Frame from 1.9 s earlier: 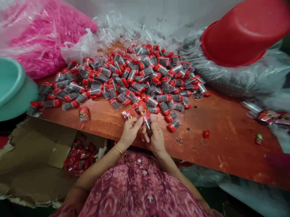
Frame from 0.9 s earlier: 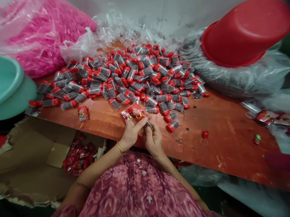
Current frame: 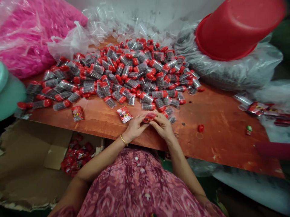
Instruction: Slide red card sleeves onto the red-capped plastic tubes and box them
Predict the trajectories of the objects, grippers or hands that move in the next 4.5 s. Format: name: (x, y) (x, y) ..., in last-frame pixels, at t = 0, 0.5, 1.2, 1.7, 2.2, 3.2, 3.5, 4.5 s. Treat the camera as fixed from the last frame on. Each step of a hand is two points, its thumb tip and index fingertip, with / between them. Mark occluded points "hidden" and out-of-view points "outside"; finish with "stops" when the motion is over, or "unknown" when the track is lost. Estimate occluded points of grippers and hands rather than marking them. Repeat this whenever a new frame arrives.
red-capped clear tube: (150, 119) (152, 121) (149, 122) (150, 120) (150, 119) (149, 123) (57, 116) hidden
red printed sleeve: (150, 116) (152, 119) (149, 121) (150, 119) (150, 118) (149, 123) (56, 114) hidden
red-capped clear tube: (172, 119) (172, 119) (172, 119) (172, 119) (172, 119) (172, 119) (172, 119) (163, 123)
left hand: (150, 124)/(152, 119) (146, 125)/(149, 118) (148, 125)/(150, 117) (148, 124)/(149, 121) (148, 124)/(149, 119) (148, 126)/(150, 120) (64, 116)/(60, 119) unknown
right hand: (150, 122)/(147, 119) (148, 124)/(147, 122) (148, 124)/(147, 119) (149, 123)/(147, 123) (153, 123)/(149, 123) (150, 124)/(148, 124) (181, 125)/(173, 119) (168, 126)/(168, 120)

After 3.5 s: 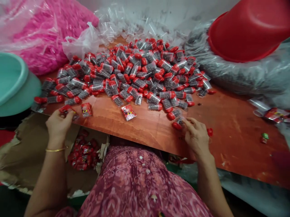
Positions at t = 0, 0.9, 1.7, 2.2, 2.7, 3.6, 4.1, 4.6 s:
red-capped clear tube: (67, 112) hidden (76, 111) stops
red printed sleeve: (66, 110) hidden (76, 110) stops
red-capped clear tube: (179, 123) (174, 124) (172, 127) (145, 112) (151, 111) (154, 119) (150, 123) (151, 121)
red printed sleeve: hidden hidden (129, 111) (133, 108) (136, 112) (134, 109) (137, 115) (136, 116)
right hand: (187, 127)/(180, 120) (173, 127)/(174, 121) (170, 128)/(171, 125) (136, 114)/(138, 112) (140, 113)/(142, 115) (155, 118)/(150, 118) (149, 119)/(148, 127) (149, 116)/(148, 121)

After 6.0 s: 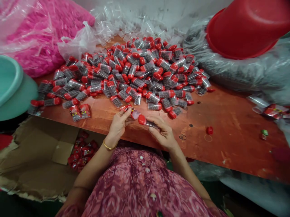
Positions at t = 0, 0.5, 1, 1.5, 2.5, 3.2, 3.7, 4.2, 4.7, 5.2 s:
red-capped clear tube: (147, 122) (145, 123) (145, 119) (143, 119) (140, 122) (140, 121) (142, 120) (144, 119) (142, 119) (149, 121)
red printed sleeve: (131, 113) (133, 113) (136, 112) (135, 112) (141, 121) (132, 111) (135, 112) (138, 113) (141, 115) (148, 121)
left hand: (133, 109)/(132, 111) (138, 113)/(135, 113) (142, 116)/(138, 113) (142, 117)/(138, 115) (144, 129)/(142, 114) (140, 116)/(140, 116) (146, 119)/(143, 119) (147, 121)/(146, 121) (151, 123)/(150, 121) (149, 124)/(151, 117)
right hand: (149, 128)/(145, 120) (147, 128)/(142, 120) (148, 124)/(142, 115) (144, 122)/(142, 119) (142, 114)/(143, 117) (141, 126)/(143, 133) (142, 127)/(140, 131) (145, 126)/(144, 131) (144, 127)/(138, 129) (149, 125)/(148, 114)

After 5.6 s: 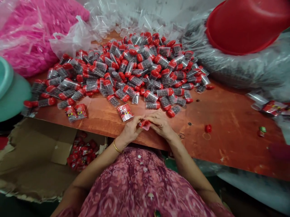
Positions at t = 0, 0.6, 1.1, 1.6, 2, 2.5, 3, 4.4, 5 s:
red-capped clear tube: (145, 124) (144, 120) (147, 125) (81, 112) (79, 115) stops
red printed sleeve: (145, 124) (144, 120) (147, 125) (82, 111) (80, 114) stops
red-capped clear tube: (173, 111) (173, 111) (173, 111) (173, 112) (162, 120) (152, 118) (136, 110) (152, 102) (154, 104)
red printed sleeve: hidden hidden hidden hidden hidden hidden (128, 110) (136, 102) (139, 110)
left hand: (146, 127)/(145, 117) (144, 125)/(142, 117) (140, 128)/(143, 120) (79, 116)/(65, 108) (125, 114)/(125, 109) (126, 114)/(126, 107) (126, 115)/(124, 106) (133, 113)/(127, 104) (134, 107)/(131, 103)
right hand: (147, 124)/(141, 119) (144, 123)/(143, 124) (144, 123)/(142, 122) (176, 115)/(171, 108) (164, 122)/(161, 118) (146, 118)/(148, 120) (131, 114)/(132, 110) (142, 102)/(144, 102) (143, 106)/(145, 106)

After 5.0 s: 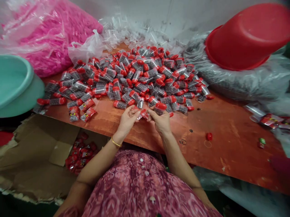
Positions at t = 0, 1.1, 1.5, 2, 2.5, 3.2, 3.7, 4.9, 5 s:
red-capped clear tube: (159, 108) (163, 118) (162, 117) (163, 113) (159, 118) (159, 127) (156, 130) (147, 121) (147, 122)
red printed sleeve: (144, 114) (147, 114) (146, 113) (146, 113) (139, 111) (140, 115) (140, 115) (139, 112) (137, 112)
left hand: (140, 111)/(137, 107) (151, 117)/(149, 120) (150, 113)/(148, 121) (149, 113)/(148, 118) (144, 109)/(142, 113) (145, 112)/(142, 118) (147, 114)/(144, 120) (148, 117)/(148, 119) (147, 117)/(147, 119)
right hand: (148, 110)/(151, 110) (150, 119)/(152, 117) (151, 115)/(150, 120) (150, 114)/(152, 117) (164, 116)/(154, 119) (162, 121)/(157, 131) (157, 124)/(156, 134) (151, 120)/(149, 124) (149, 121)/(147, 124)

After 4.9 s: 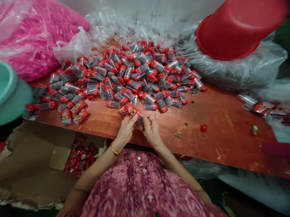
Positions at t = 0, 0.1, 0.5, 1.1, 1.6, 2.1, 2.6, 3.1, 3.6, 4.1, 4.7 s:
red-capped clear tube: (140, 119) (139, 119) (141, 119) (135, 120) (130, 120) (131, 117) (126, 120) (109, 120) (98, 114) (93, 117) (93, 117)
red printed sleeve: (131, 110) (130, 110) (136, 111) (128, 112) (120, 113) (125, 108) (120, 116) (106, 118) (99, 113) (95, 115) (95, 115)
stack of red printed sleeves: (124, 112) (124, 112) (124, 112) (124, 112) (124, 112) (127, 111) (129, 111) (128, 111) (129, 112) (132, 112) (133, 113)
red-capped clear tube: (162, 105) (162, 105) (162, 105) (162, 105) (162, 105) (162, 105) (162, 105) (162, 105) (163, 106) (165, 106) (159, 117)
red-capped clear tube: (150, 107) (150, 107) (150, 107) (150, 107) (150, 107) (150, 107) (150, 107) (150, 107) (149, 108) (149, 113) (149, 113)
left hand: (140, 115)/(141, 117) (139, 114)/(140, 116) (144, 119)/(143, 119) (135, 114)/(138, 117) (128, 113)/(134, 114) (126, 116)/(133, 116) (126, 116)/(129, 116) (112, 116)/(113, 116) (102, 116)/(95, 104) (133, 115)/(131, 108) (133, 116)/(133, 114)
right hand: (144, 117)/(142, 121) (141, 118)/(141, 121) (146, 120)/(143, 120) (142, 118)/(138, 121) (135, 122)/(133, 120) (136, 119)/(135, 121) (131, 122)/(132, 122) (128, 118)/(129, 120) (151, 104)/(152, 101) (161, 110)/(167, 108) (147, 120)/(154, 119)

